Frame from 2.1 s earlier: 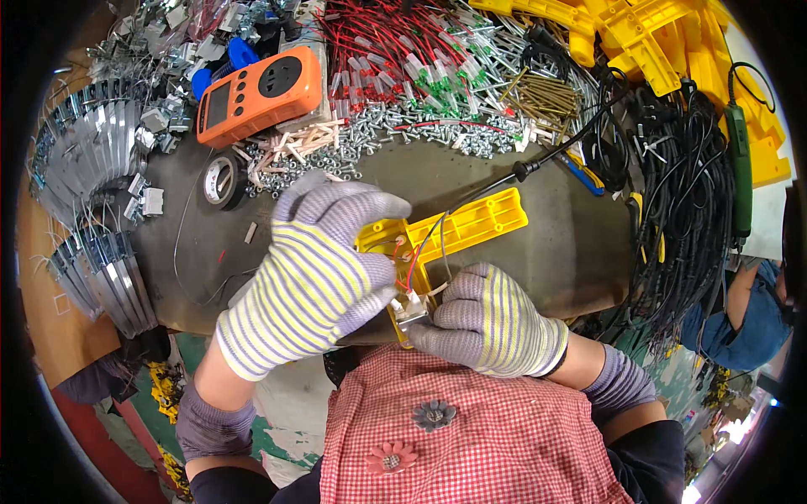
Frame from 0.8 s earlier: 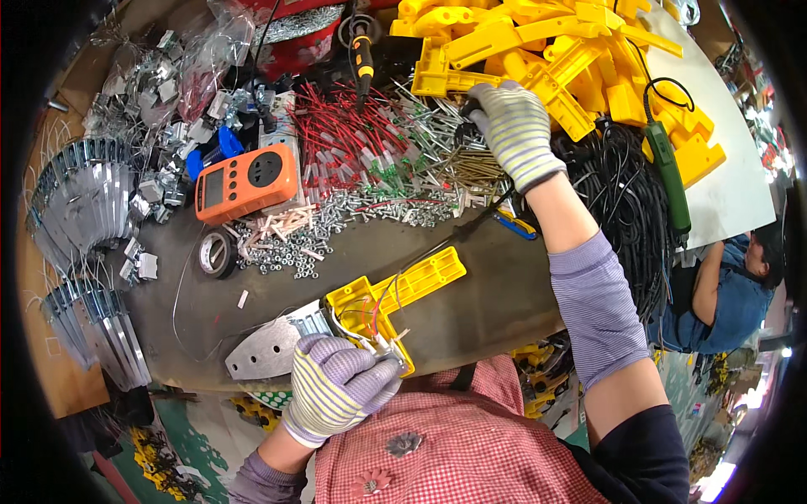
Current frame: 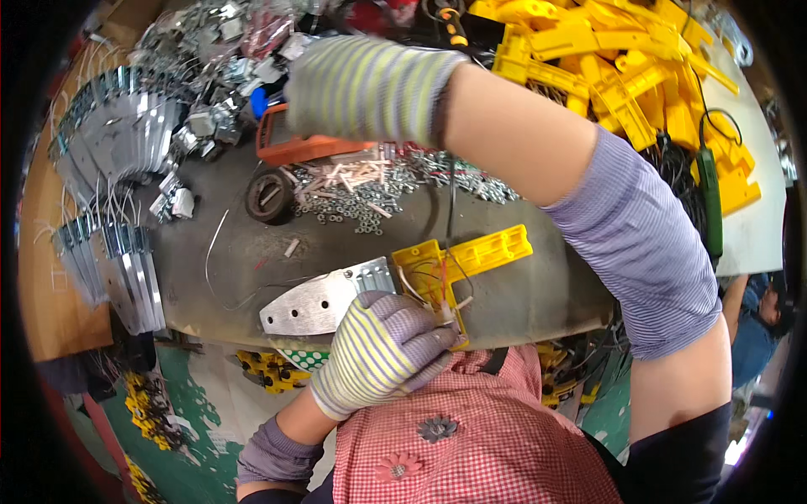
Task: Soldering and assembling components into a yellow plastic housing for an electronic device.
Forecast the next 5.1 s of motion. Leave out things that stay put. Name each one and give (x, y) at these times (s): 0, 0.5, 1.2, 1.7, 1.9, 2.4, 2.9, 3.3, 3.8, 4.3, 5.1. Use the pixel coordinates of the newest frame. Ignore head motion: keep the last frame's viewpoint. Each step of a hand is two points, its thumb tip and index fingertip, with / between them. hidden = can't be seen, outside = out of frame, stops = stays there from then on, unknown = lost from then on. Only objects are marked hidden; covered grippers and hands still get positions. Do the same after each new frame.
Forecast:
yellow housing with metal heating plate: (420, 275) (413, 270) (410, 273) (413, 267) (427, 267) (430, 260) (438, 261) (426, 269) stops
black power cord with plug: (451, 189) (395, 63) (399, 68) (427, 68) stops
green dotted sticker sheet: (303, 358) (303, 358) (303, 358) (303, 358) (303, 358) (303, 358) (313, 370) (290, 377) (306, 389) hidden hidden
left hand: (445, 361)/(449, 335) (426, 363)/(425, 347) (415, 349)/(417, 334) (423, 340)/(435, 319) (435, 352)/(438, 330) (266, 369)/(265, 360) (353, 371)/(350, 350) (357, 374)/(352, 359) (380, 395)/(365, 376) (321, 419)/(318, 418) (421, 330)/(441, 308)
right hand: (307, 125)/(309, 110) (284, 153)/(285, 133) (253, 138)/(264, 122) (308, 187)/(307, 181) (473, 324)/(478, 313) (476, 339)/(475, 320) (472, 323)/(493, 321) (361, 377)/(361, 360) (384, 385)/(386, 379) (505, 292)/(509, 290) (510, 250)/(493, 225)

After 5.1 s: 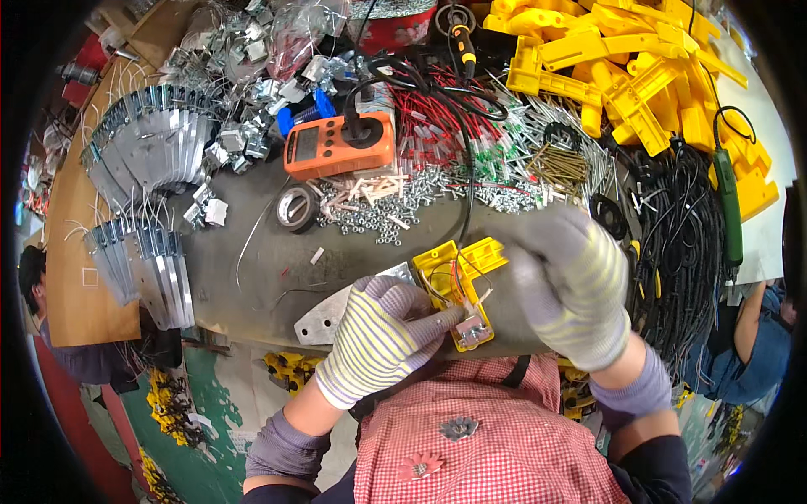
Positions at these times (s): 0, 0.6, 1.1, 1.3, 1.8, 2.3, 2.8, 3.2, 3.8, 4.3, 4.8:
yellow housing with metal heating plate: (441, 273) (440, 279) (441, 288) (454, 297) (457, 297) (455, 317) (431, 284) stops
black power cord with plug: (441, 94) (618, 223) (605, 208) (602, 228) (606, 228) (611, 224) stops
left hand: (435, 336)/(454, 314) (404, 319)/(406, 248) (425, 336)/(428, 255) (459, 309)/(474, 270) (433, 303)/(455, 282) (444, 309)/(452, 288) (442, 367)/(441, 339) (436, 378)/(431, 339) (418, 363)/(422, 343) (413, 356)/(422, 334) (401, 349)/(400, 335)
right hand: (515, 257)/(497, 233) (621, 164)/(629, 88) (571, 302)/(569, 272) (557, 298)/(564, 268) (543, 284)/(538, 270) (493, 312)/(477, 289) (467, 339)/(473, 318) (459, 363)/(447, 323) (459, 355)/(446, 324) (461, 358)/(451, 329) (439, 345)/(439, 317)

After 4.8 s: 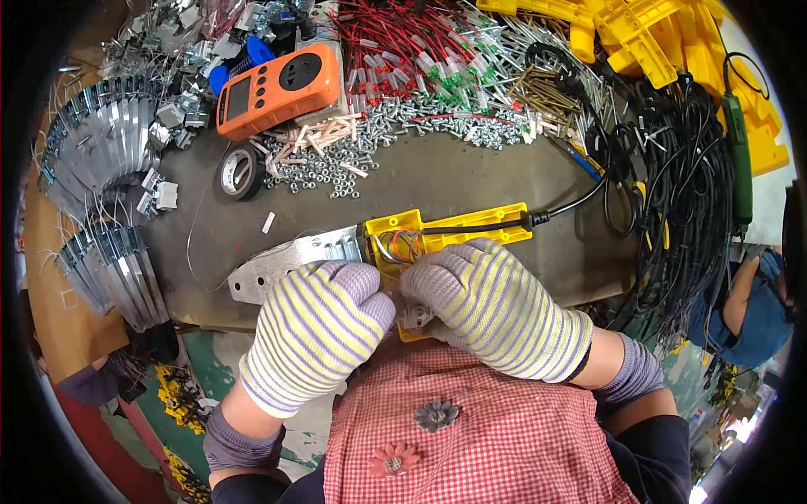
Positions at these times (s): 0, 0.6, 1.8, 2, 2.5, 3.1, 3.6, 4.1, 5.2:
yellow housing with metal heating plate: (395, 246) (393, 245) (381, 258) (399, 250) (375, 260) (388, 262) (396, 255) (402, 249) (364, 269)
yellow plastic housing cover: hidden hidden hidden hidden outside outside (688, 40) (480, 285) (418, 269)
left hand: (374, 324)/(370, 308) (412, 344)/(403, 312) (417, 337)/(409, 314) (419, 337)/(413, 312) (406, 334)/(402, 311) (408, 336)/(412, 304) (415, 341)/(407, 317) (422, 329)/(415, 310) (391, 357)/(376, 312)
right hand: (416, 317)/(412, 285) (429, 308)/(408, 274) (411, 254)/(413, 245) (430, 253)/(406, 210) (406, 267)/(377, 236) outside (606, 26)/outside (458, 260)/(471, 210) (434, 334)/(436, 199)

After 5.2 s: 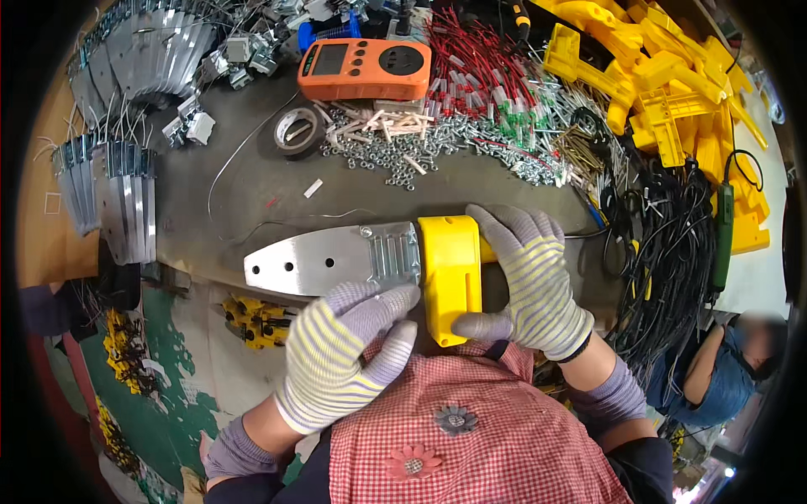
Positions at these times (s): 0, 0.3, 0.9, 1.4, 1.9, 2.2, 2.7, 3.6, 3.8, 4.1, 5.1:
yellow housing with metal heating plate: (410, 255) (320, 258) (412, 277) (458, 257) (402, 245) (396, 245) (492, 257) (425, 283) (424, 282) (425, 282) (417, 251)
yellow plastic housing cover: (454, 267) (451, 274) (447, 270) (484, 268) (510, 253) (519, 251) (516, 261) (452, 286) (450, 286) (451, 285) (455, 263)
long brass screw: hidden hidden hidden hidden hidden hidden (541, 171) hidden hidden hidden (485, 270)
left hand: (416, 344)/(414, 296) (440, 334)/(461, 214) (429, 340)/(449, 220) (471, 396)/(481, 222) (494, 314)/(522, 240) (489, 309)/(520, 244) (539, 186)/(551, 165) (493, 247)/(513, 228) (496, 246)/(510, 229) (485, 251)/(499, 238) (419, 157)/(410, 158)
right hand: (451, 332)/(483, 211) (454, 308)/(483, 229) (471, 210)/(475, 211) (470, 209)/(490, 217) (566, 151)/(563, 144) (578, 163)/(586, 152) (558, 208)/(551, 190) (494, 304)/(486, 281) (494, 302)/(484, 281) (483, 316)/(476, 295) (520, 197)/(514, 185)

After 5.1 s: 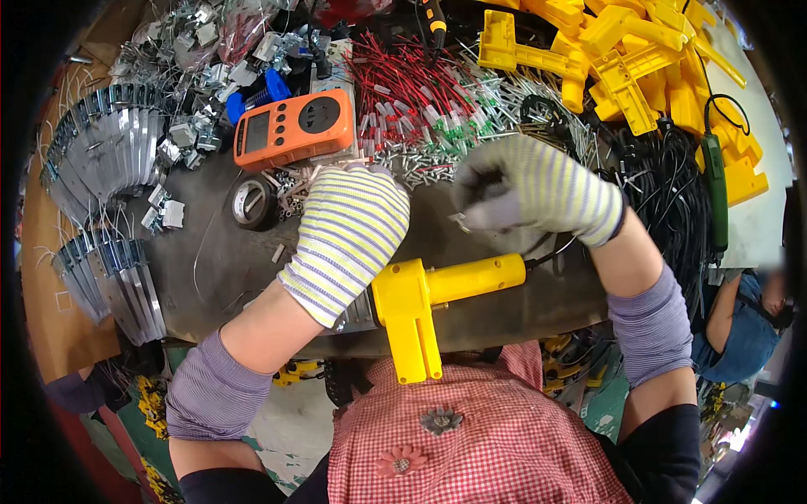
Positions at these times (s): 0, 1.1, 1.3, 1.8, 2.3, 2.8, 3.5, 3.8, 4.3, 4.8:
small silver screws: (459, 222) (468, 238) (469, 229) (434, 183) (411, 173) hidden hidden hidden hidden hidden
left hand: (372, 195)/(365, 197) (375, 252)/(379, 237) (369, 252)/(373, 240) (427, 204)/(420, 183) (393, 171)/(393, 160) (394, 388)/(398, 370) (378, 403)/(403, 381) (375, 348)/(407, 329) (395, 320)/(397, 258) (410, 325)/(398, 264)
right hand: (470, 222)/(466, 207) (471, 236)/(470, 227) (477, 230)/(472, 220) (444, 186)/(436, 183) (421, 169)/(423, 156) (456, 388)/(455, 370) (487, 423)/(463, 412) (516, 375)/(509, 360) (501, 278)/(512, 256) (504, 259)/(513, 242)

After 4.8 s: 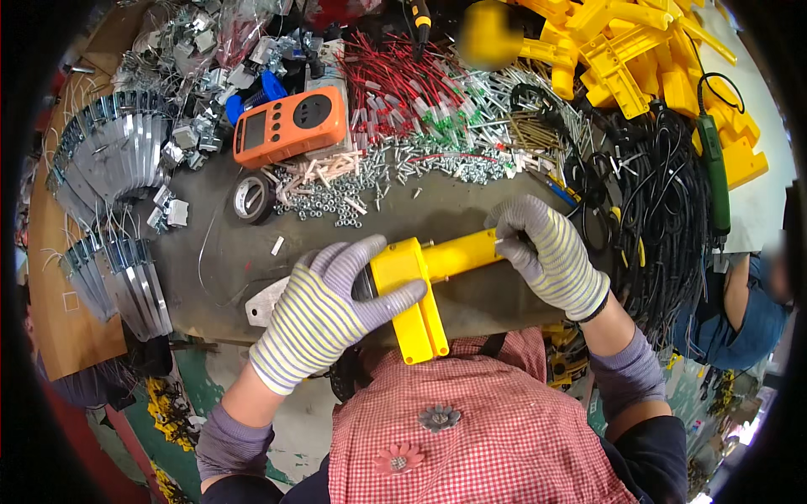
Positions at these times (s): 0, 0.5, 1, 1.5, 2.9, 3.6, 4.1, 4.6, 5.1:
blue and yellow utility knife: (560, 190) (560, 190) (560, 190) (567, 177) (394, 240) (450, 216) (404, 235) (448, 207) (516, 166)
left hand: (405, 314)/(391, 254) (394, 311)/(417, 294) (390, 315)/(417, 298) (405, 314)/(411, 280) (403, 322)/(429, 292) (426, 334)/(392, 265) (407, 316)/(433, 286) (410, 320)/(435, 289) (369, 227)/(371, 201)
right hand: (496, 245)/(503, 227) (494, 235)/(509, 213) (560, 194)/(565, 178) (566, 169)/(567, 157) (395, 252)/(377, 216) (430, 218)/(444, 214) (401, 228)/(408, 210) (429, 192)/(442, 200) (521, 163)/(517, 149)

